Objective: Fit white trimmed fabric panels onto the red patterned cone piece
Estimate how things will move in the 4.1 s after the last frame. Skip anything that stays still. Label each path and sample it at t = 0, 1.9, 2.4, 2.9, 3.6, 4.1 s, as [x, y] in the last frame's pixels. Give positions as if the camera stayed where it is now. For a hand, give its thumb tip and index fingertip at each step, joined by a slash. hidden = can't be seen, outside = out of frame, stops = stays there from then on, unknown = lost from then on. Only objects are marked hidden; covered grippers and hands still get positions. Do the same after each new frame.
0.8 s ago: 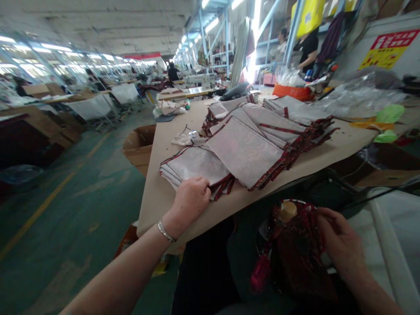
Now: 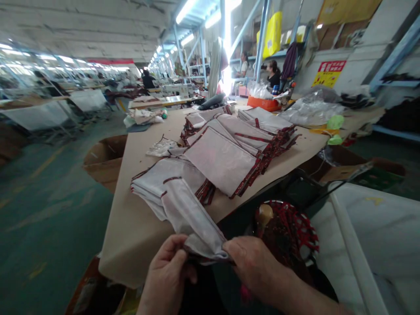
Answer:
red patterned fabric sleeve with white lining: [192, 220] hidden [267, 223] [257, 227] [320, 201] [287, 247]

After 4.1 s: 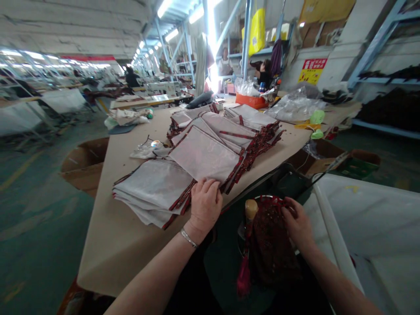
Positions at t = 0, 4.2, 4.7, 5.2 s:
red patterned fabric sleeve with white lining: [274, 241] [274, 232] [274, 232] hidden
red patterned fabric sleeve with white lining: [205, 156] [237, 213] [334, 151] [272, 243]
left hand: [216, 191]/[221, 185] [222, 216]/[219, 218] [204, 191]/[203, 189] [203, 191]/[206, 186]
right hand: [285, 209]/[286, 201] [258, 230]/[255, 213] [313, 160]/[303, 159] [285, 228]/[289, 222]

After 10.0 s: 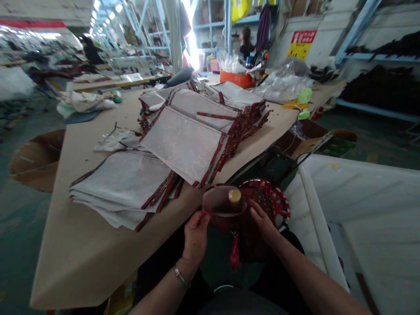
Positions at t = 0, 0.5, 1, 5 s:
red patterned fabric sleeve with white lining: [225, 208] [309, 105] [259, 223] hidden
red patterned fabric sleeve with white lining: [184, 144] [184, 144] [182, 143] [260, 230]
left hand: [210, 215]/[211, 216] [201, 191]/[200, 188] [201, 180]/[203, 175] [189, 196]/[189, 188]
right hand: [248, 211]/[246, 204] [286, 144]/[277, 137] [270, 207]/[272, 200] [270, 211]/[272, 204]

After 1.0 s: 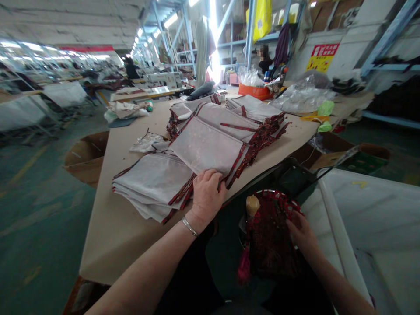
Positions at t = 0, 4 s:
red patterned fabric sleeve with white lining: [207, 149] [274, 242]
left hand: [221, 183]/[223, 179] [208, 197]/[209, 190]

